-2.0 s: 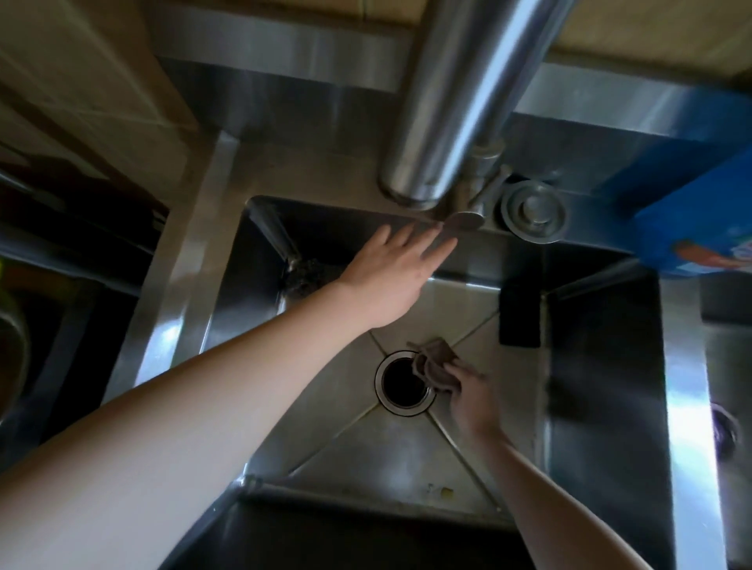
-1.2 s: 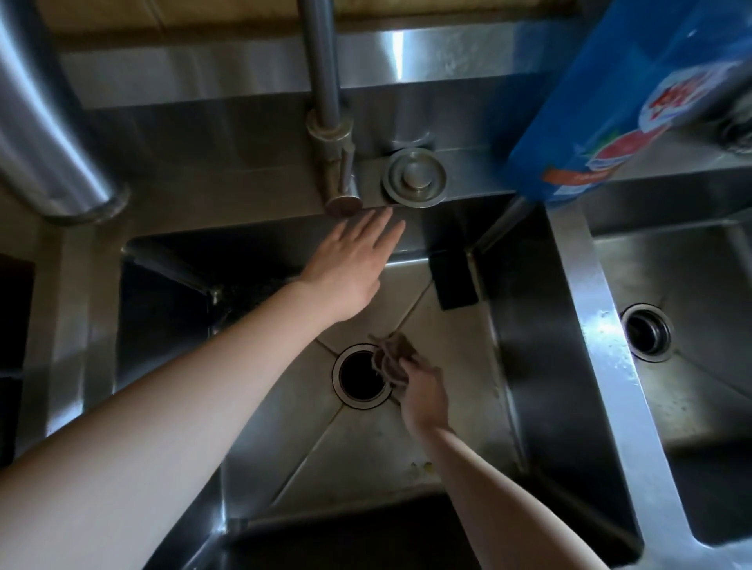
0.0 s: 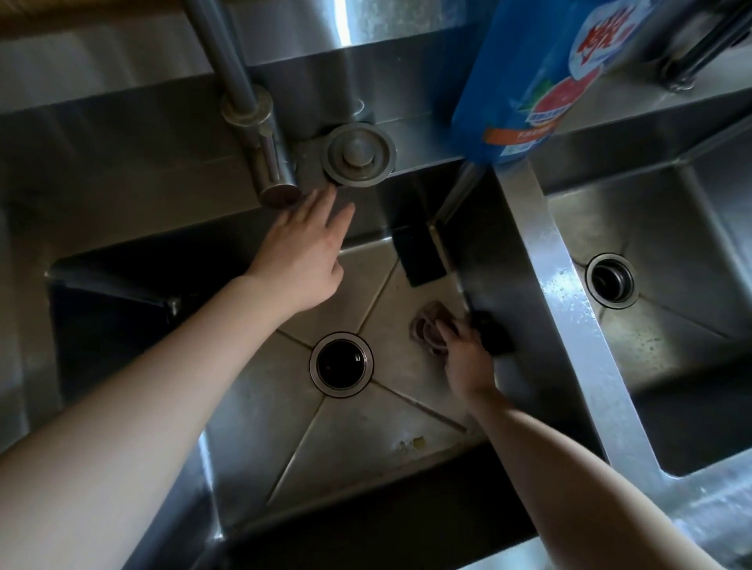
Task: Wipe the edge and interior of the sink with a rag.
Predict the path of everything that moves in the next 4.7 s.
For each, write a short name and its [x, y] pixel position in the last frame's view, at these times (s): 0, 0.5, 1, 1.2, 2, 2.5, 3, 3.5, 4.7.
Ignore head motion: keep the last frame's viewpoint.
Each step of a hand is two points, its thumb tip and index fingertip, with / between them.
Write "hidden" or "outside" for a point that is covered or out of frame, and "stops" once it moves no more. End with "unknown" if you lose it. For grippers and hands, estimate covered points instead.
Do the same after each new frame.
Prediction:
brown rag: [432, 327] [458, 387] [437, 320] [445, 361] [468, 390] [463, 405] [367, 456] [246, 511] [276, 465]
left hand: [337, 255]/[350, 193] [335, 258]/[350, 199] [354, 349]/[370, 295] [357, 389]/[369, 333] outside/[395, 537] outside outside outside outside
right hand: [452, 349]/[439, 317] [470, 388]/[472, 370] [456, 339]/[446, 313] [460, 368]/[447, 350] [484, 407]/[463, 374] [471, 431]/[469, 387] [376, 483]/[368, 449] [264, 521]/[256, 507] [291, 464]/[280, 453]

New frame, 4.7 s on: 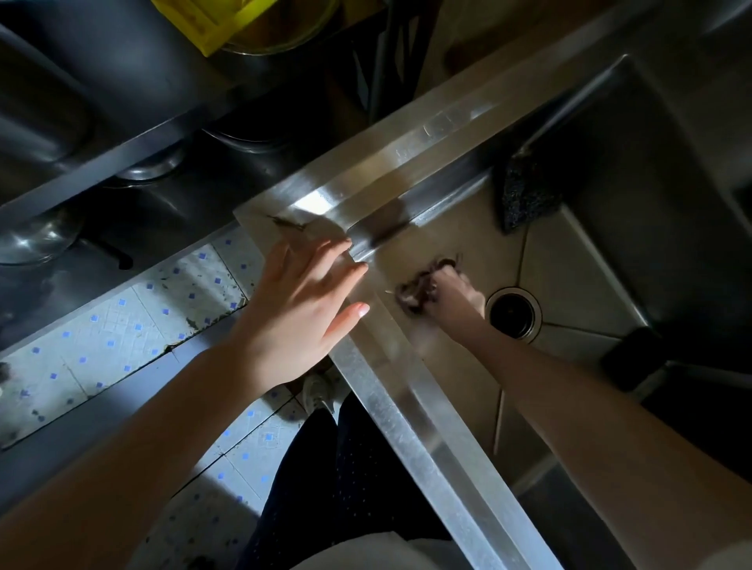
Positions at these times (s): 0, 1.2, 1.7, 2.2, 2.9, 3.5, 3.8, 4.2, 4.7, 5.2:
brown rag: [421, 289] [480, 383] [451, 372] [510, 419] [540, 400] [560, 418] [537, 433] [581, 401] [562, 414] [549, 363]
left hand: [358, 300]/[348, 267] [434, 406]/[429, 370] [441, 412]/[432, 380] [443, 413]/[428, 386] [489, 427]/[469, 397] [508, 440]/[481, 410] [493, 449]/[484, 426] [520, 466]/[496, 460] [516, 453]/[492, 441] [485, 402]/[470, 399]
right hand: [427, 303]/[431, 290] [494, 413]/[474, 393] [454, 402]/[443, 384] [530, 446]/[519, 433] [552, 412]/[548, 400] [548, 427]/[563, 418] [520, 436]/[533, 428] [568, 408]/[593, 401] [551, 424]/[568, 416] [537, 384]/[542, 370]

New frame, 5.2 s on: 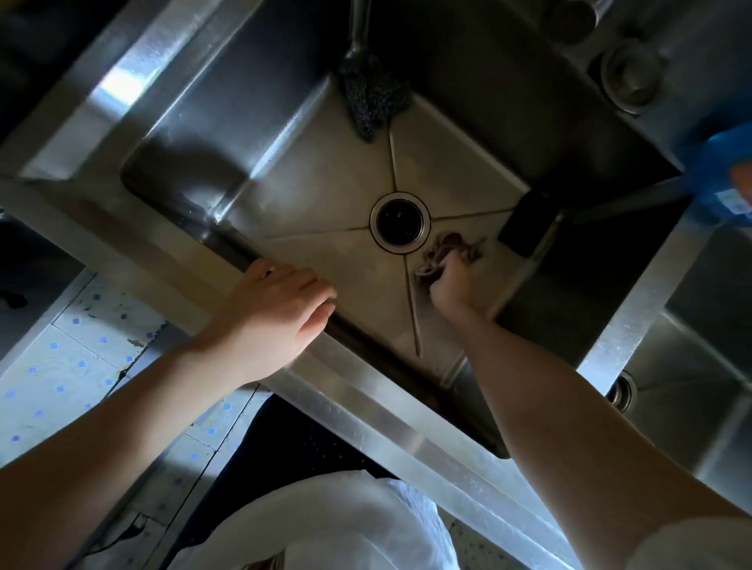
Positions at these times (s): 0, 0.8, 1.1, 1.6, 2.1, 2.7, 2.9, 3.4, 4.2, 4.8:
brown rag: [444, 255] [450, 183] [445, 155] [416, 145] [407, 139] [378, 190] [355, 173] [337, 235] [327, 261] [372, 283]
left hand: [324, 297]/[320, 302] [285, 221]/[283, 233] [280, 154]/[280, 160] [250, 91]/[244, 50] [251, 90]/[244, 56] [247, 93]/[241, 59] [247, 93]/[240, 64] [247, 89]/[241, 63] [251, 174]/[255, 135] [251, 264]/[256, 261]
right hand: [439, 279]/[441, 264] [474, 182]/[473, 166] [461, 152]/[457, 138] [426, 162]/[425, 141] [420, 154]/[415, 130] [389, 196]/[374, 182] [364, 177]/[343, 167] [338, 254]/[327, 256] [326, 287]/[321, 289] [379, 296]/[360, 284]

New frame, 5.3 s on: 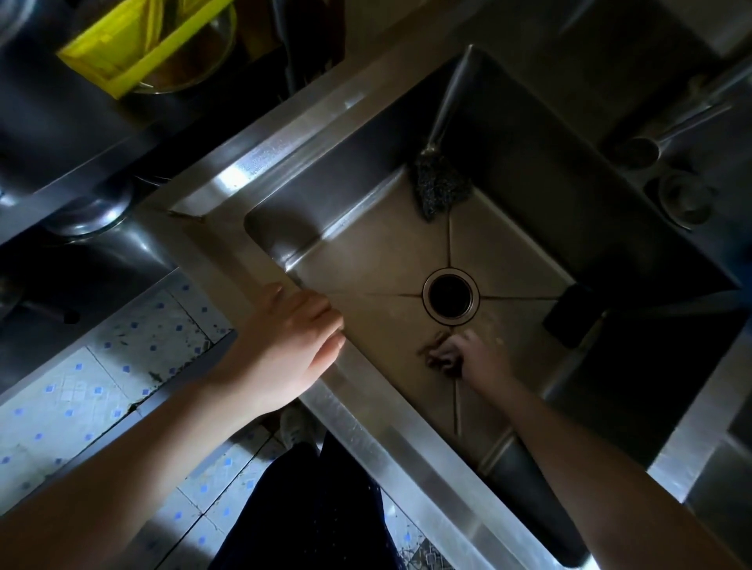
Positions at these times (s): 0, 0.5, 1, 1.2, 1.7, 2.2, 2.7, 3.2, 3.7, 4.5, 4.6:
brown rag: [444, 354] [436, 397] [431, 363] [404, 378] [328, 302] [315, 286] [413, 384] [340, 304] [412, 383] [376, 346] [383, 354]
left hand: [336, 328]/[326, 335] [336, 328]/[326, 337] [334, 324]/[327, 331] [329, 324]/[328, 323] [274, 262]/[278, 245] [252, 255]/[258, 250] [271, 261]/[273, 251] [316, 334]/[320, 314] [343, 346]/[340, 338] [370, 373]/[366, 369] [369, 374]/[366, 368]
right hand: [458, 361]/[445, 349] [465, 436]/[439, 405] [444, 373]/[429, 351] [420, 390]/[402, 369] [333, 315]/[323, 303] [317, 295]/[310, 293] [409, 398]/[399, 380] [340, 316]/[335, 314] [413, 396]/[401, 383] [375, 350]/[365, 341] [384, 359]/[378, 350]

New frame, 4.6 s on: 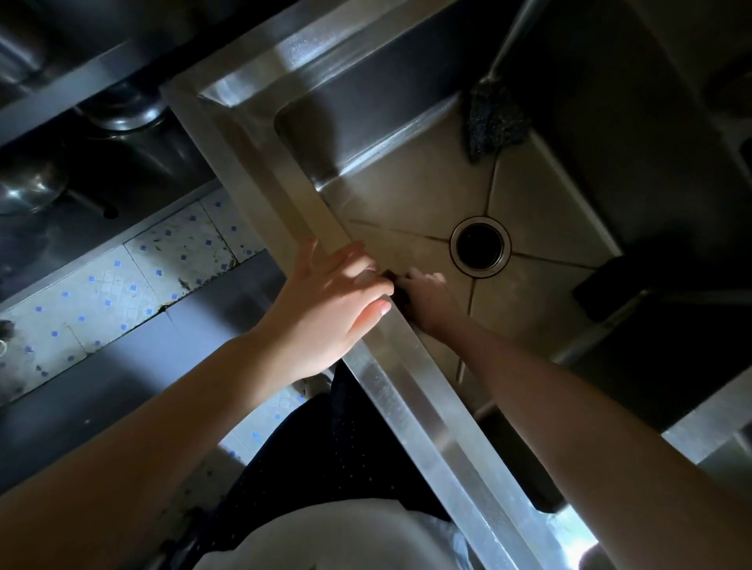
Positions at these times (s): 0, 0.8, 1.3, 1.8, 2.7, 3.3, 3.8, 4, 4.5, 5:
brown rag: [398, 293] [455, 375] [522, 334] [537, 319] [519, 287] [501, 286] [431, 307] [395, 292] [421, 248] [359, 209]
left hand: [381, 298]/[379, 293] [428, 349]/[418, 334] [425, 329]/[416, 321] [416, 313]/[405, 303] [409, 283]/[402, 276] [409, 274]/[403, 272] [398, 240]/[396, 237] [389, 238]/[389, 240] [374, 214]/[374, 219] [349, 143]/[355, 139]
right hand: [399, 297]/[394, 288] [455, 386]/[452, 375] [543, 326]/[538, 325] [523, 331]/[545, 327] [520, 298]/[537, 294] [501, 290]/[515, 289] [439, 328]/[429, 310] [407, 307]/[394, 296] [430, 274]/[421, 253] [367, 213]/[364, 211]

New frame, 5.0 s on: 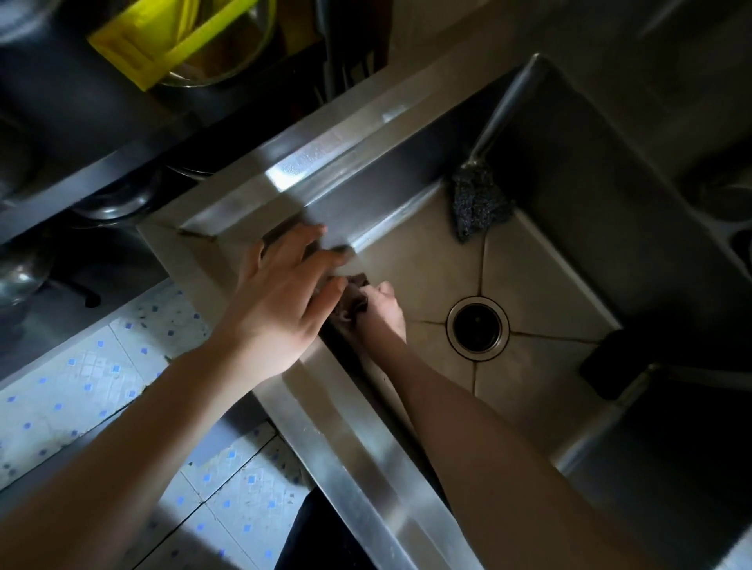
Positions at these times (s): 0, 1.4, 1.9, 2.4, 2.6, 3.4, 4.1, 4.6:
brown rag: [351, 301] [454, 280] [487, 282] [525, 246] [511, 245] [531, 261] [510, 372] [417, 334]
left hand: [337, 275]/[343, 260] [365, 219]/[355, 220] [380, 219]/[370, 210] [440, 186]/[429, 176] [455, 168]/[443, 158] [456, 149]/[441, 147] [451, 152]/[434, 156] [439, 171]/[439, 157]
right hand: [359, 305]/[356, 302] [465, 288]/[465, 283] [509, 304]/[500, 277] [548, 257]/[545, 240] [532, 258]/[522, 239] [549, 278]/[545, 257] [511, 377]/[515, 379] [420, 339]/[427, 337]

